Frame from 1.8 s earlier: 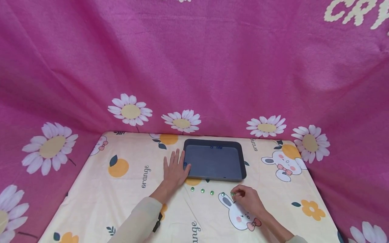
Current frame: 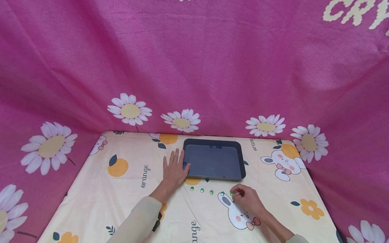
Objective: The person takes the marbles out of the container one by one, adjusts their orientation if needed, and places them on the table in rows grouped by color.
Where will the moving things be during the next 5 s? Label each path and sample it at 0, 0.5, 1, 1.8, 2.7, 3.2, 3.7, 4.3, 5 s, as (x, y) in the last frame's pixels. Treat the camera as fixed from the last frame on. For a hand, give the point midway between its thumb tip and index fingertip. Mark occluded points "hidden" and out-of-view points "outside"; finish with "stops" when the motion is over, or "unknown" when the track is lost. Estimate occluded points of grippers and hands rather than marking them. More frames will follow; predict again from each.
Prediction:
right hand: (233, 191) (233, 191) (234, 191) (238, 177) (215, 149) (213, 146) stops

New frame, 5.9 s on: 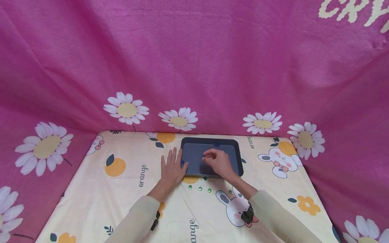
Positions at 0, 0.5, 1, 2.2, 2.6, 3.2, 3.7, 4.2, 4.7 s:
blue glass marble: (203, 159) (191, 192) (188, 201) stops
right hand: (205, 156) (193, 190) (190, 199) (190, 199) (190, 199) (192, 195) (208, 175) (231, 159) (238, 156)

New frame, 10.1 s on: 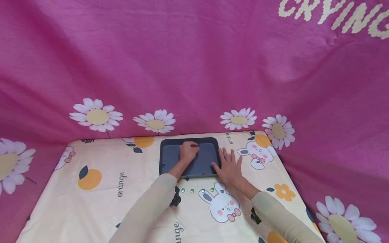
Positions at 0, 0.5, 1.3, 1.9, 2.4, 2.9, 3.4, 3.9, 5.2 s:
blue glass marble: (198, 146) (197, 158) (188, 191) (186, 199) (185, 202) stops
left hand: (201, 145) (199, 157) (192, 189) (190, 197) (189, 199) (190, 198) (189, 197) (187, 198) (198, 151)

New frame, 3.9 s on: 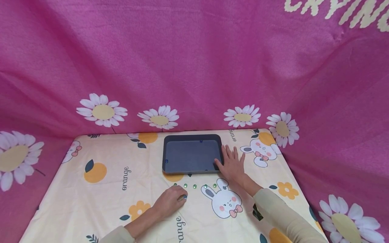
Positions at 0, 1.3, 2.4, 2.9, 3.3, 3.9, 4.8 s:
left hand: (190, 194) (201, 148) (204, 140) stops

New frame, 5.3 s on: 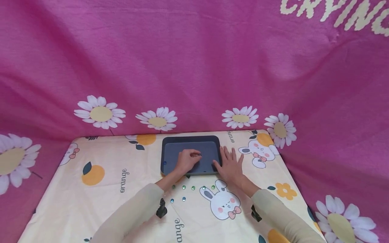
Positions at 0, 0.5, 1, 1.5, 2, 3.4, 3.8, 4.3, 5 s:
blue glass marble: (201, 155) (200, 174) (199, 192) (196, 196) (196, 197) stops
left hand: (203, 154) (204, 173) (203, 189) (201, 192) (200, 194) (201, 196) (201, 195) (196, 178) (172, 158)

